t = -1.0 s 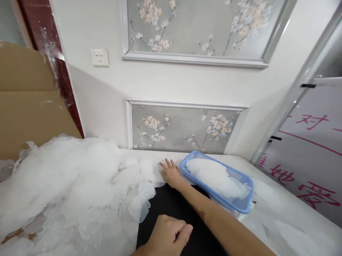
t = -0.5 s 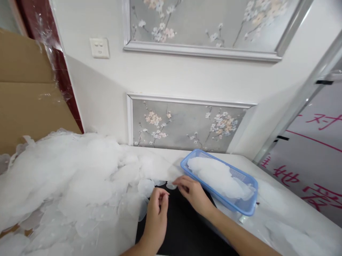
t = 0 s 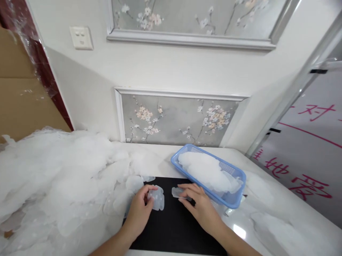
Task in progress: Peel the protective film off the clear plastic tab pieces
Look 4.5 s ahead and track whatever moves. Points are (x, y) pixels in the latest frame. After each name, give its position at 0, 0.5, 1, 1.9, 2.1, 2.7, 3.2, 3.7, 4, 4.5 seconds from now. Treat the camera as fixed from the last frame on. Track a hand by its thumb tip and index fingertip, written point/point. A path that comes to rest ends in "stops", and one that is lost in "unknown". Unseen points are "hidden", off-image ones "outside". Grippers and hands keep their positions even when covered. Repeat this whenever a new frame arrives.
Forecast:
clear plastic tab piece: (157, 198) (159, 195) (158, 195) (158, 193) (158, 192) (160, 193) (159, 196) (159, 197) (161, 203) hidden
clear plastic tab piece: (178, 192) (180, 196) (178, 196) (180, 192) (179, 192) (182, 196) (182, 196) (188, 204) (181, 209) hidden
left hand: (154, 198)/(157, 190) (151, 184)/(158, 184) (148, 182)/(156, 182) (146, 181)/(154, 180) (147, 183)/(155, 180) (158, 195)/(157, 187) (154, 185)/(157, 185) (149, 182)/(157, 184) (151, 185)/(161, 187) (143, 197)/(150, 189)
right hand: (181, 197)/(181, 201) (188, 187)/(181, 185) (181, 196)/(185, 204) (188, 187)/(181, 186) (186, 201)/(181, 177) (190, 186)/(182, 187) (193, 181)/(183, 187) (186, 191)/(191, 199) (168, 203)/(172, 199) (148, 181)/(145, 176)

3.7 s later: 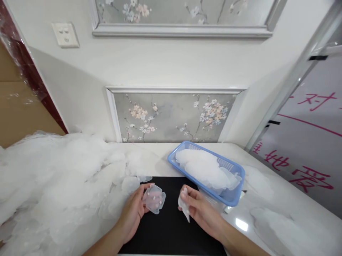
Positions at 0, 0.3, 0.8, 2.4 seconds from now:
clear plastic tab piece: (154, 198) (157, 205) hidden (171, 200)
clear plastic tab piece: (184, 205) (177, 210) hidden (188, 201)
left hand: (144, 184)/(153, 185) (146, 187)/(157, 188) (139, 199)/(146, 190) (167, 227)/(171, 219)
right hand: (181, 192)/(188, 199) (163, 204)/(169, 199) (145, 182)/(142, 177) (177, 191)/(175, 188)

